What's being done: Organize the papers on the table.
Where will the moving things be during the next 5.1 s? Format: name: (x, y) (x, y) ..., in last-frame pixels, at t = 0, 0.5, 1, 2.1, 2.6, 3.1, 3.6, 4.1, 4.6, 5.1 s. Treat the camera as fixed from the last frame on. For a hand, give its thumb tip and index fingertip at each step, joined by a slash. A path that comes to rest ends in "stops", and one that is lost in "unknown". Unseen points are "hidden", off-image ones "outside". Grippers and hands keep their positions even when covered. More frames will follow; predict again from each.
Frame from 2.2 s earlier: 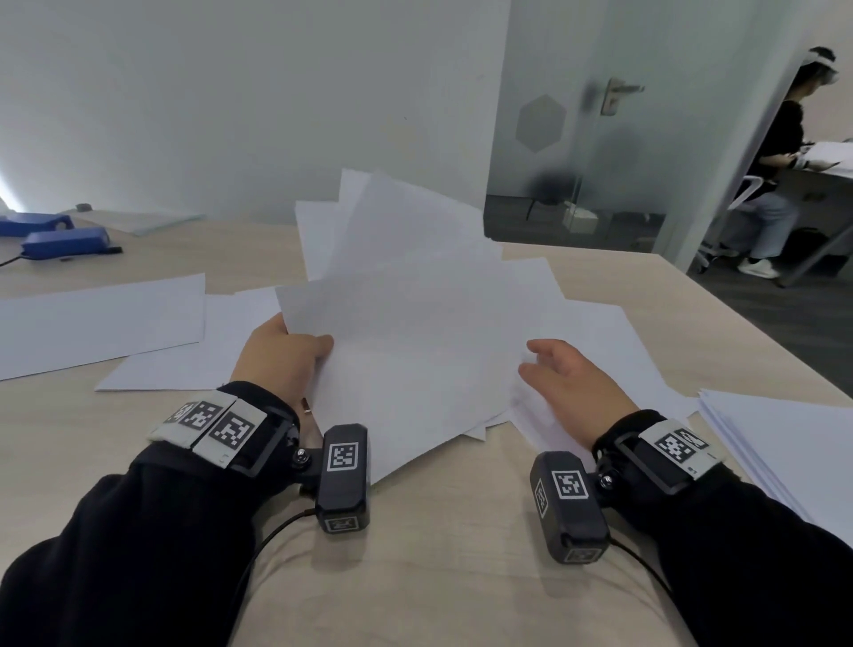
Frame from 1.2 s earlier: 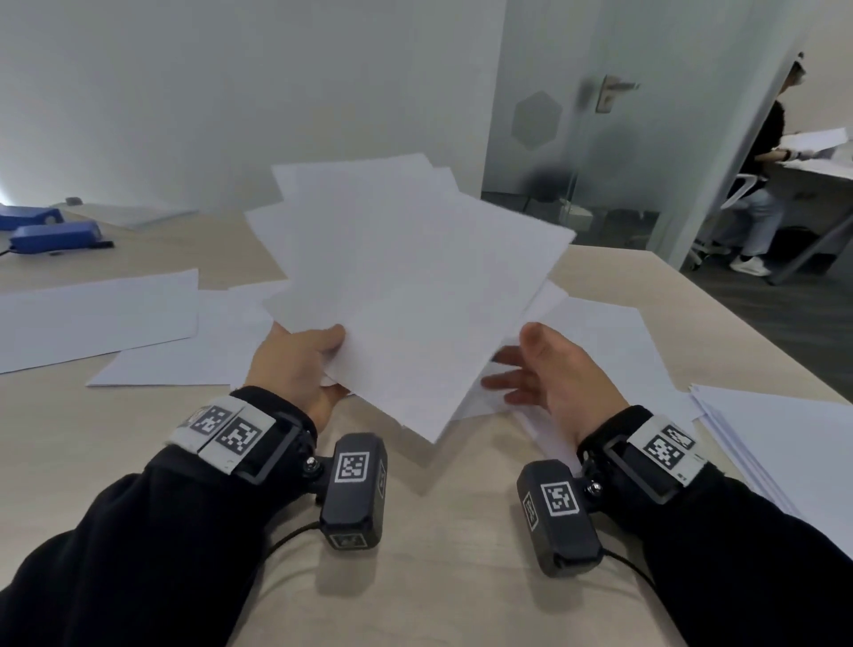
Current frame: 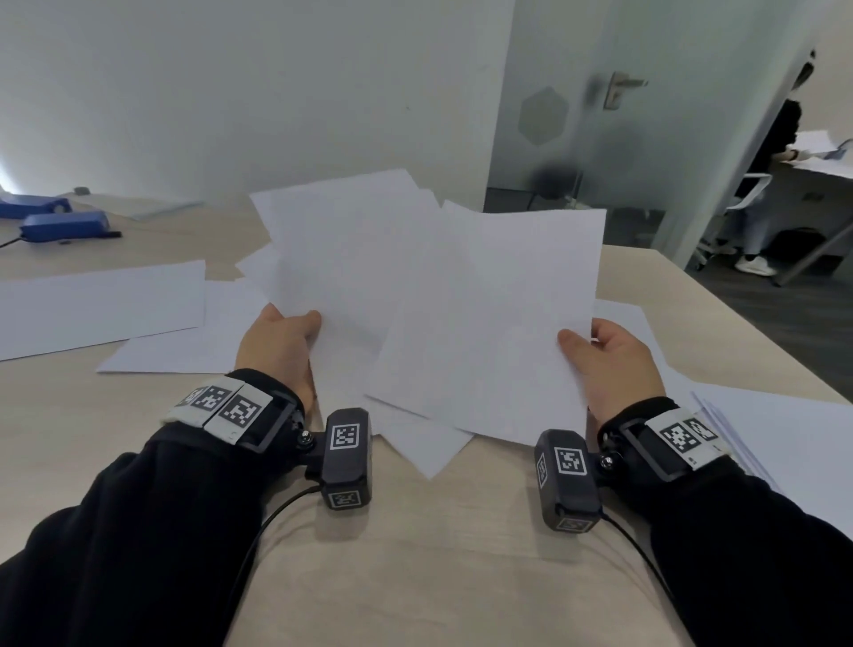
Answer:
bunch of white paper sheets: (433, 320) (436, 383) (452, 278) (473, 219) (474, 239) (472, 234) (470, 230) (438, 263) (559, 371) (847, 506)
left hand: (324, 314)/(314, 308) (383, 348)/(384, 330) (366, 300)/(361, 279) (371, 301)/(373, 259) (386, 312)/(394, 269) (385, 312)/(386, 273) (388, 333)/(399, 313) (385, 334)/(388, 318) (553, 517)/(558, 472) outside
right hand: (560, 329)/(554, 327) (515, 353)/(509, 359) (526, 337)/(523, 326) (548, 318)/(556, 272) (540, 314)/(547, 280) (542, 317)/(549, 291) (532, 351)/(527, 314) (548, 356)/(533, 319) outside outside

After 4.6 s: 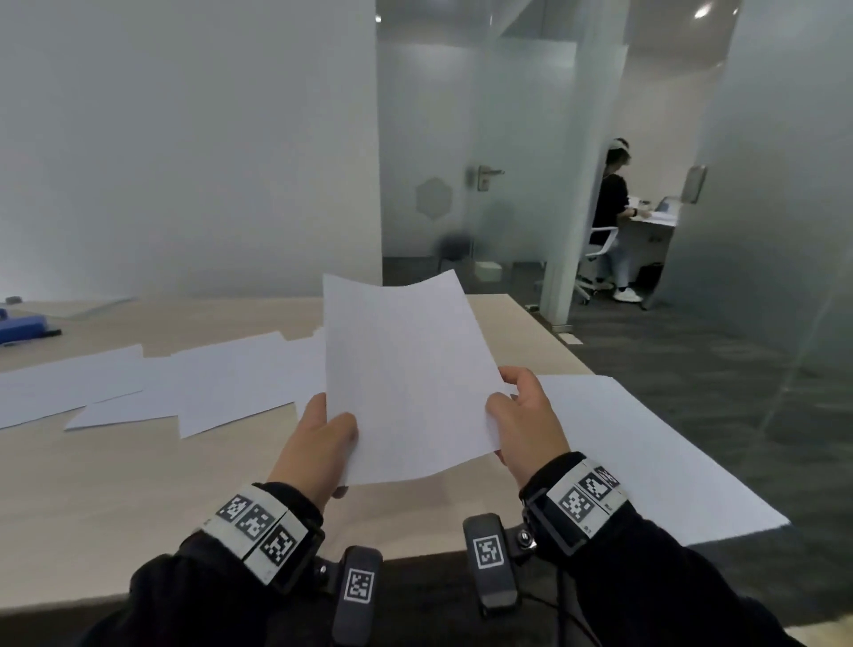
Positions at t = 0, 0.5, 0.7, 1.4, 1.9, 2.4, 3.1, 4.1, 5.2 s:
bunch of white paper sheets: (411, 380) (582, 432) (596, 446) (584, 445) (573, 416) stops
bunch of white paper sheets: (273, 376) (273, 376) (273, 376) (273, 376) (273, 376) (273, 376) (308, 359) (294, 376) (281, 376)
bunch of white paper sheets: (133, 404) (133, 404) (133, 404) (133, 404) (133, 404) (133, 404) (133, 404) (179, 371) (181, 362)
left hand: (350, 426)/(357, 409) (563, 472)/(543, 428) (598, 495)/(558, 431) (615, 525)/(567, 467) (507, 434)/(504, 420) (264, 397)/(263, 384) (222, 384)/(213, 368) (260, 389)/(248, 379) (251, 361)/(237, 346)
right hand: (491, 399)/(482, 375) (696, 458)/(684, 440) (728, 477)/(712, 466) (727, 490)/(712, 467) (622, 409)/(611, 393) (421, 381)/(413, 375) (392, 367)/(390, 376) (361, 365)/(363, 377) (340, 370)/(342, 379)

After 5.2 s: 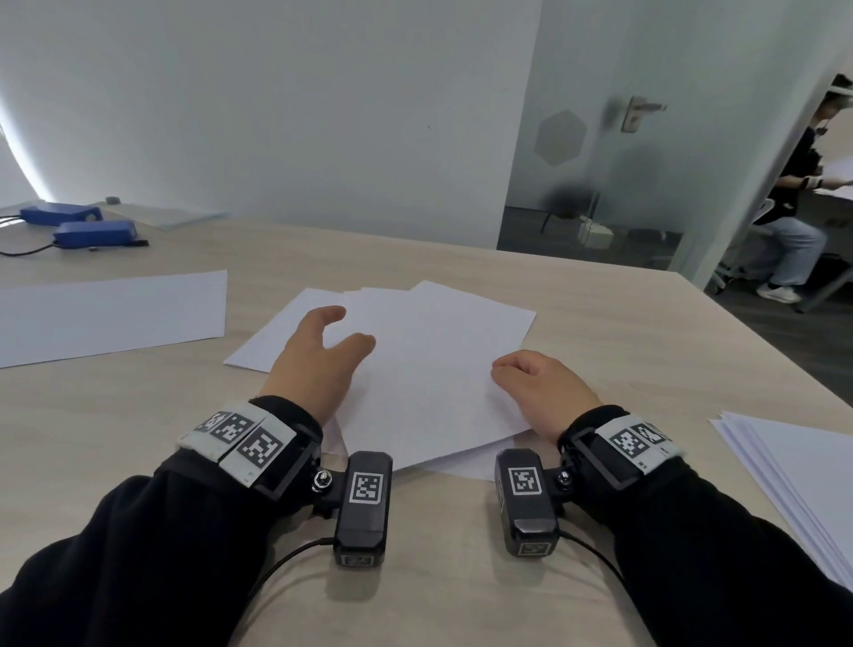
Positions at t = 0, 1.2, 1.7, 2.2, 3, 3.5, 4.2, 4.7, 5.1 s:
bunch of white paper sheets: (420, 376) (421, 374) (407, 328) (425, 304) (458, 214) (460, 229) (467, 327) (453, 284) (464, 266)
left hand: (367, 331)/(346, 302) (370, 351)/(367, 353) (376, 355)/(384, 326) (381, 325)/(368, 308) (366, 301)/(375, 288) (380, 322)/(378, 299) (366, 345)/(375, 340) (381, 360)/(390, 325) (394, 359)/(401, 340)
right hand: (494, 368)/(485, 375) (494, 368)/(483, 368) (501, 358)/(512, 329) (515, 339)/(505, 354) (529, 327)/(527, 307) (529, 325)/(519, 316) (540, 353)/(512, 338) (521, 353)/(508, 333) (513, 353)/(509, 334)

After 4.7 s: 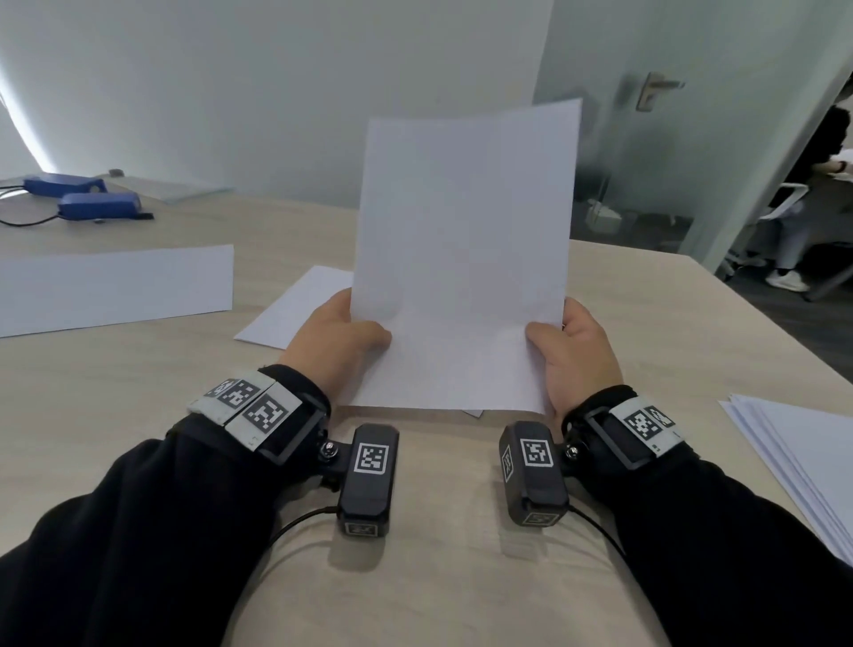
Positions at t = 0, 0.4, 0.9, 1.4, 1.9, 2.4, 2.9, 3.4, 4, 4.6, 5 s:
bunch of white paper sheets: (464, 260) (475, 241) (460, 282) (696, 414) outside (796, 437) stops
bunch of white paper sheets: (293, 307) (293, 307) (293, 307) (293, 307) (293, 307) (293, 307) (293, 307) (293, 307) (347, 299) (409, 311) (423, 316)
white paper sheet: (107, 288) (107, 288) (107, 288) (107, 288) (107, 288) (107, 288) (107, 288) (107, 288) (89, 285) (200, 294) (186, 293)
left hand: (391, 333)/(400, 300) (404, 333)/(410, 315) (397, 338)/(400, 316) (640, 537)/(608, 463) outside outside (504, 399)/(514, 372) (186, 342)/(203, 317) (205, 317)/(194, 300) (261, 363)/(243, 328) (244, 325)/(236, 338)
right hand: (531, 330)/(518, 310) (523, 330)/(519, 312) (555, 348)/(541, 328) outside outside outside (763, 440)/(741, 440) (504, 384)/(502, 374) (461, 357)/(452, 361) (520, 355)/(508, 354) (528, 354)/(524, 367)

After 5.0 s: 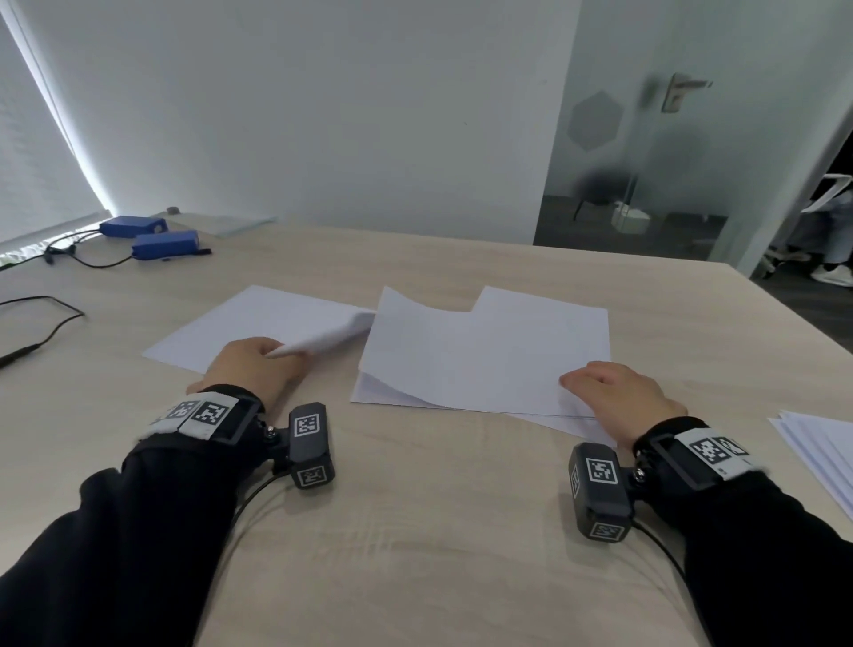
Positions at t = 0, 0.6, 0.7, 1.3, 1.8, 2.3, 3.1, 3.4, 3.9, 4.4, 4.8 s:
bunch of white paper sheets: (486, 358) (491, 366) (464, 359) (442, 362) (436, 368) (439, 373) (479, 414) (497, 421) (512, 471) (527, 501) (532, 502)
white paper sheet: (260, 331) (416, 340) (420, 343) (423, 344) (433, 359) (441, 367) hidden hidden hidden hidden hidden
left hand: (309, 357)/(301, 368) (445, 361)/(434, 363) (475, 380)/(453, 363) (433, 406)/(440, 361) (419, 386)/(404, 354) (413, 377)/(380, 340) (415, 368)/(402, 345) (443, 385)/(421, 354) (455, 436)/(422, 414) (482, 447)/(451, 444) (471, 452)/(442, 448)
right hand: (573, 377)/(568, 388) (534, 385)/(518, 378) (531, 386)/(519, 374) (555, 386)/(532, 374) (543, 386)/(521, 383) (554, 378)/(539, 363) (562, 377)/(548, 363) (564, 404)/(559, 383) (595, 484)/(588, 445) (625, 520)/(612, 474) (628, 524)/(611, 479)

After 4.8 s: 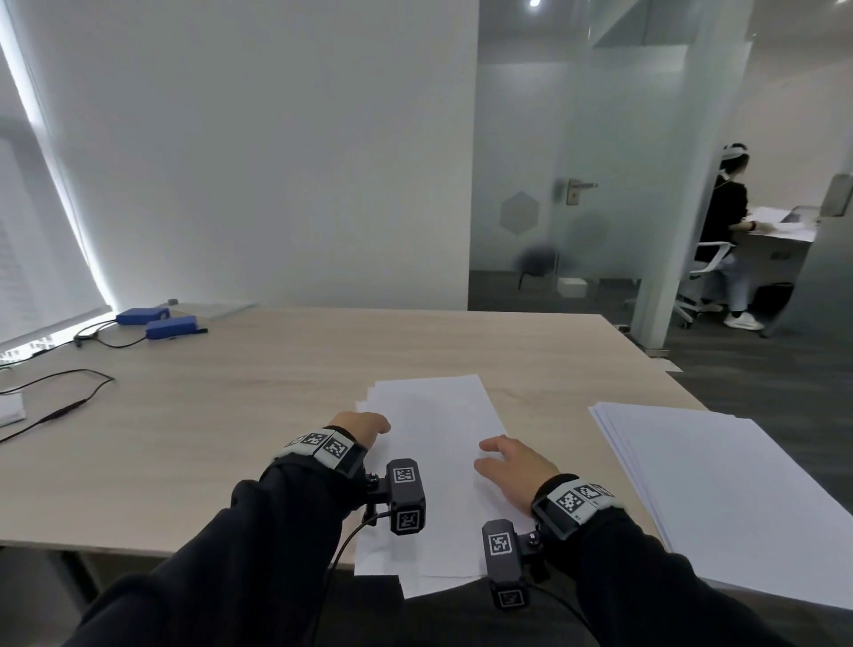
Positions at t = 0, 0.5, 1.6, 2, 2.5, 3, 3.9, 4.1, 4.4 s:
bunch of white paper sheets: (437, 474) (438, 468) (438, 466) (443, 441) (454, 371) (453, 388) (453, 360) (454, 372) (464, 368)
left hand: (384, 429)/(371, 434) (404, 418)/(384, 425) (417, 424)/(407, 439) (400, 431)/(407, 413) (393, 369)/(392, 351) (377, 393)/(390, 375) (399, 391)/(403, 365) (395, 407)/(399, 382) (403, 442)/(416, 431)
right hand: (474, 460)/(476, 445) (476, 458)/(479, 437) (474, 455)/(475, 439) (490, 438)/(495, 416) (516, 372)/(517, 363) (508, 397)/(503, 384) (505, 390)/(499, 369) (510, 407)/(502, 384) (530, 444)/(516, 427)

